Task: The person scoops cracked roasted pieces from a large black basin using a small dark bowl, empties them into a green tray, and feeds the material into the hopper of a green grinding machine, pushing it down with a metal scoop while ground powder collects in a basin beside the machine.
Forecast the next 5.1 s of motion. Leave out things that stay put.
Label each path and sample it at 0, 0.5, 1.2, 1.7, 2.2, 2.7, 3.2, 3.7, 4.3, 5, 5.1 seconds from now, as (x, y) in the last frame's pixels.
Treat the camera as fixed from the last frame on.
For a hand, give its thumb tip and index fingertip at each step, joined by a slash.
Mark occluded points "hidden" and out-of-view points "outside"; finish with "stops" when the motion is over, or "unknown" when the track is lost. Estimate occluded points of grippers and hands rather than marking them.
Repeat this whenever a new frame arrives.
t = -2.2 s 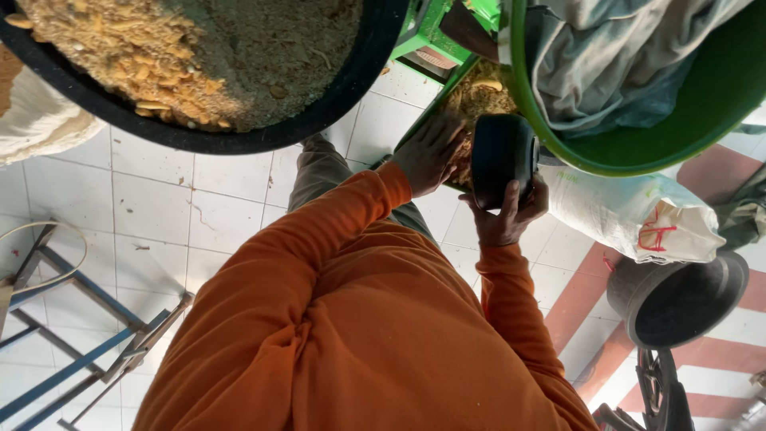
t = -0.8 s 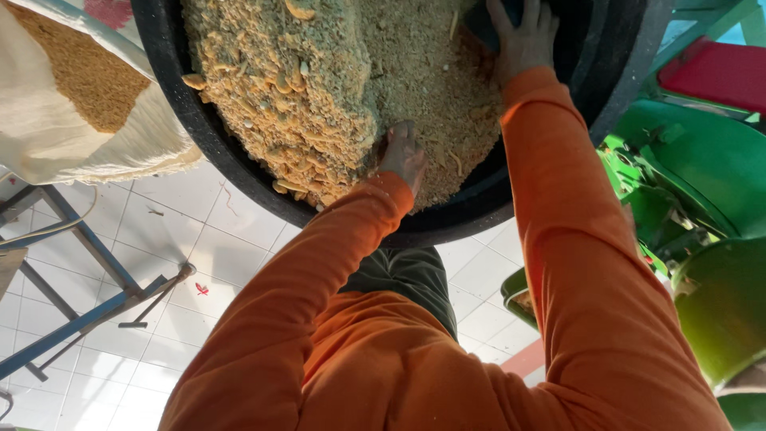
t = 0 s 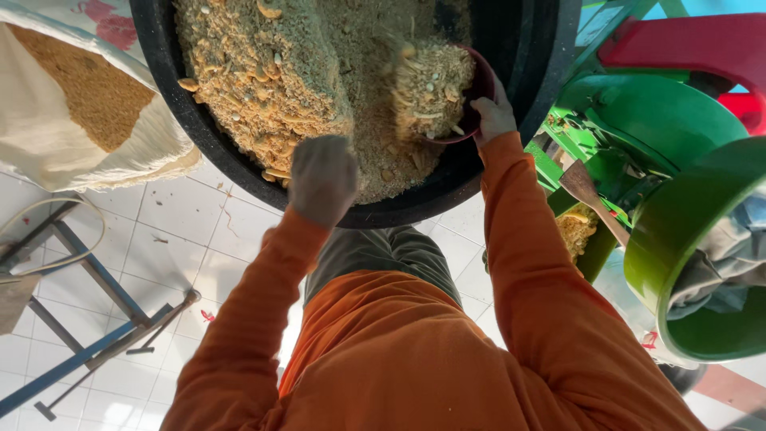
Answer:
small dark bowl: (455, 96) (467, 94) (540, 243) (550, 244) (556, 248) (564, 273) (559, 281) (573, 293) (532, 267) (450, 13) (450, 13)
left hand: (348, 152)/(346, 150) (261, 246)/(241, 224) (543, 218)/(550, 202) (553, 228)/(564, 200) (535, 229)/(563, 204) (528, 233)/(556, 217) (517, 254)/(541, 236) (516, 260)/(541, 241) (484, 243)/(506, 213) (331, 59)/(373, 75) (328, 49)/(377, 70)
right hand: (471, 88)/(480, 39) (495, 118)/(493, 89) (581, 278)/(598, 257) (558, 264)/(605, 270) (558, 271)/(606, 286) (566, 287)/(609, 305) (565, 296)/(596, 316) (573, 310)/(606, 337) (546, 315)/(566, 307) (398, 126)/(379, 87) (404, 140)/(373, 88)

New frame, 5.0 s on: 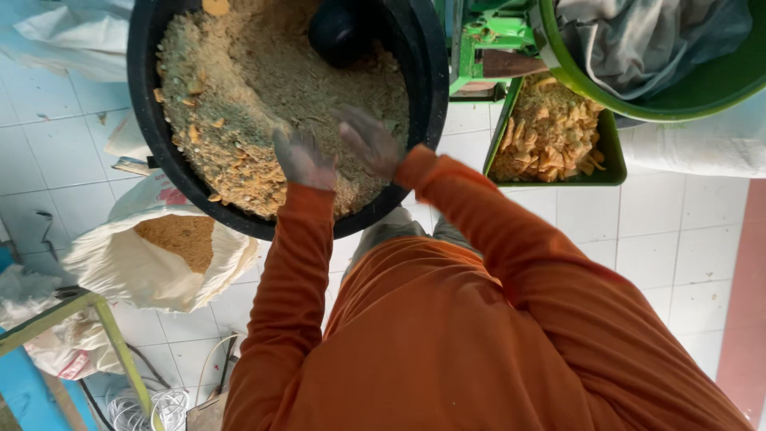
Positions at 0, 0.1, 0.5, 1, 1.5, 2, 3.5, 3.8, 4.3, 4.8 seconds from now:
long flat spatula scoop: (511, 65) (511, 65) (511, 65) hidden hidden hidden (604, 125) (594, 113) (596, 122) (624, 145)
black metal-framed chair: hidden hidden hidden (504, 321) (511, 277) hidden hidden hidden hidden hidden
left hand: (268, 121)/(309, 112) (261, 117)/(310, 107) (311, 121)/(358, 110) (516, 188)/(533, 145) (513, 197)/(514, 159) (536, 175)/(533, 128) (515, 83)/(507, 66) (509, 87)/(504, 72) (515, 89)/(508, 72) (521, 90)/(515, 75)
right hand: (336, 129)/(320, 117) (338, 133)/(307, 119) (384, 147)/(365, 113) (502, 277)/(508, 262) (495, 265)/(496, 256) (607, 66)/(606, 63) (620, 148)/(635, 153) (609, 143)/(626, 145) (621, 142)/(633, 149) (657, 160)/(673, 164)

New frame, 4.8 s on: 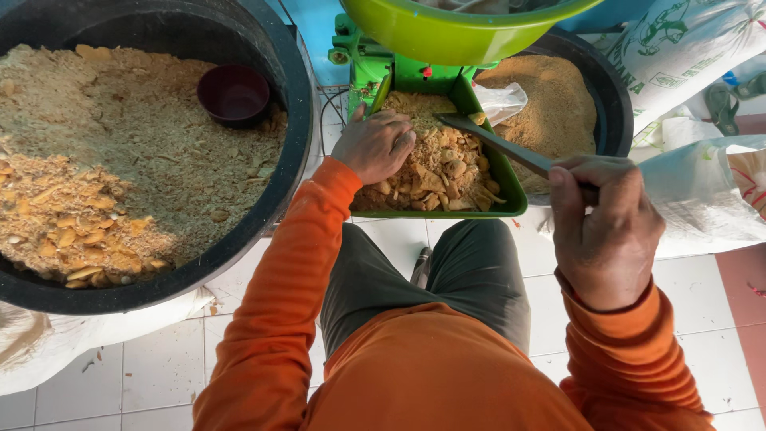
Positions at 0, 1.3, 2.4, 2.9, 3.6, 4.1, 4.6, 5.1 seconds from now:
long flat spatula scoop: (500, 145) (459, 131) (459, 136) (443, 132) (451, 131) (444, 132) (472, 131) (458, 122)
left hand: (411, 137)/(407, 128) (407, 136)/(404, 131) (406, 132)/(399, 135) (404, 131)/(398, 133) (403, 133)/(395, 139) (402, 134)/(395, 137) (402, 133)/(398, 133) (397, 136)/(392, 138)
right hand: (553, 170)/(574, 172) (488, 167)/(502, 168) (498, 153)/(514, 160) (476, 166)/(493, 168) (481, 154)/(499, 160) (488, 155)/(505, 160) (511, 139)/(529, 146) (502, 122)/(522, 126)

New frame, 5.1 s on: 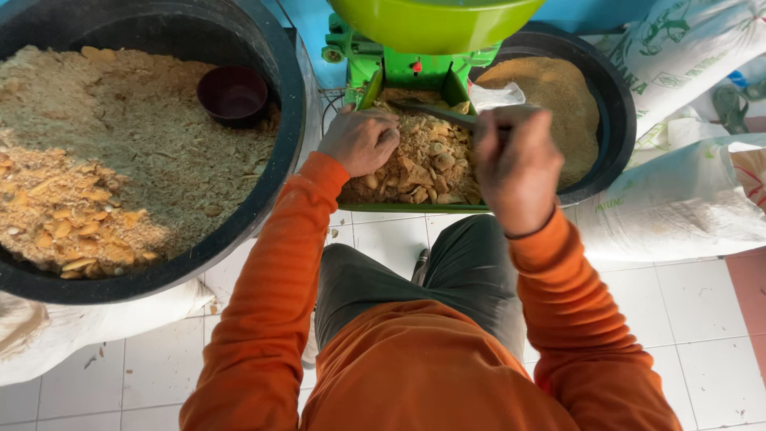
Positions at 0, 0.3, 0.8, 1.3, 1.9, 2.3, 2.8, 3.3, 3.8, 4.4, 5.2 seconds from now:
long flat spatula scoop: (443, 114) (437, 99) (441, 114) (444, 122) (553, 146) (565, 176) (523, 190) (514, 188) stops
left hand: (392, 134)/(387, 137) (391, 132)/(389, 134) (394, 138)/(389, 140) (386, 136)/(385, 135) (438, 120)/(442, 115) (445, 109)/(441, 100) (379, 102)/(385, 89) (368, 114)/(374, 101) (355, 121)/(373, 111) (357, 130)/(388, 100) (359, 125)/(386, 109)
right hand: (487, 114)/(506, 117) (484, 92)/(505, 95) (469, 129)/(486, 133) (463, 160)/(476, 152) (676, 238)/(688, 242) (690, 274)/(698, 279) (607, 252)/(614, 255) (559, 250)/(584, 247) (533, 249)/(554, 247) (546, 251)/(568, 250) (538, 257)/(563, 254)

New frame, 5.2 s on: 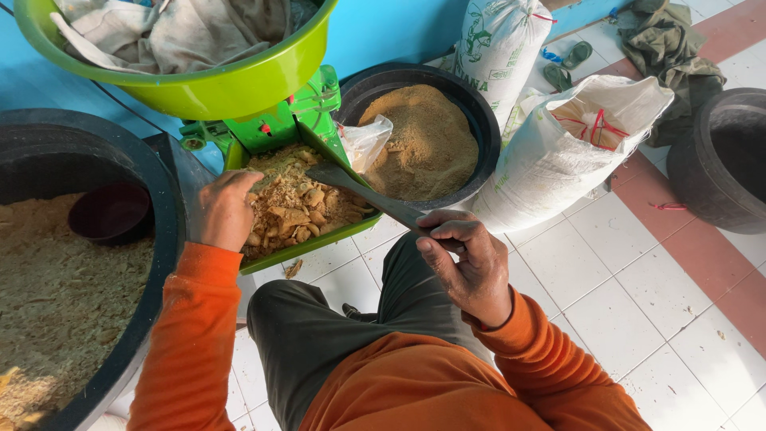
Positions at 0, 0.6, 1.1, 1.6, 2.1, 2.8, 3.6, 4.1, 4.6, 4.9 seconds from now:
long flat spatula scoop: (375, 198) (373, 200) (392, 185) (364, 154) (320, 158) (327, 159) (316, 161) (329, 159) (323, 169) (322, 167)
left hand: (241, 195)/(260, 172) (249, 189)/(265, 171) (297, 171)/(318, 150) (277, 177)/(287, 172) (279, 168)/(279, 168) (266, 165)/(269, 165) (280, 204)/(267, 192) (284, 208)/(270, 193) (291, 210)/(274, 191) (292, 211)/(276, 192)
right hand: (423, 247)/(441, 235) (422, 248)/(445, 238) (489, 207)/(509, 206) (393, 169)/(410, 169) (358, 164)/(373, 156) (361, 166)/(377, 161) (353, 187)/(363, 180) (377, 154)/(387, 148) (363, 184)/(374, 180) (362, 186)/(374, 183)

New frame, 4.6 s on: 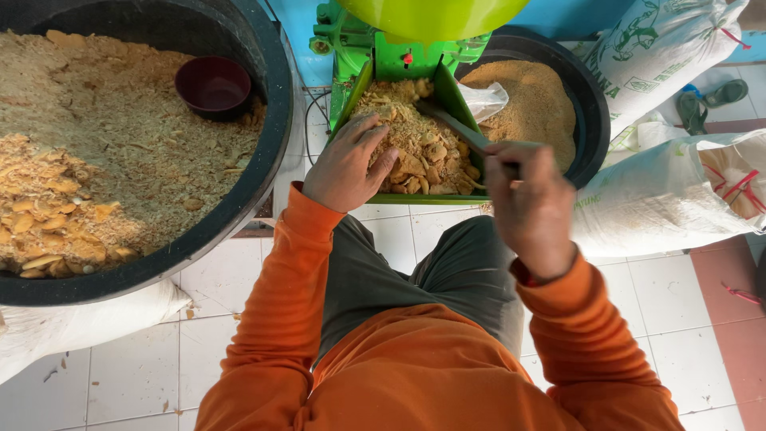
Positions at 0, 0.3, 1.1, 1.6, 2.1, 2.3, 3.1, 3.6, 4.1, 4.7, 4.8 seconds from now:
long flat spatula scoop: (460, 128) (461, 125) (445, 123) (431, 118) (460, 128) (449, 124) (442, 117) (430, 121) (452, 125) (483, 129) (493, 133)
left hand: (394, 154)/(383, 127) (394, 154)/(383, 129) (391, 152)/(381, 128) (389, 155)/(379, 129) (391, 153)/(381, 128) (392, 153)/(382, 129) (388, 154)/(382, 128) (386, 152)/(380, 127) (395, 165)/(394, 149) (384, 104)/(379, 104) (391, 86)/(384, 84)
right hand: (493, 159)/(510, 160) (492, 161)/(510, 164) (480, 159)/(491, 157) (461, 167)/(470, 163) (498, 160)/(510, 159) (471, 167)/(483, 164) (481, 152)/(490, 150) (454, 167)/(458, 157) (480, 168)/(485, 160) (529, 160)/(539, 156) (555, 167)/(566, 168)

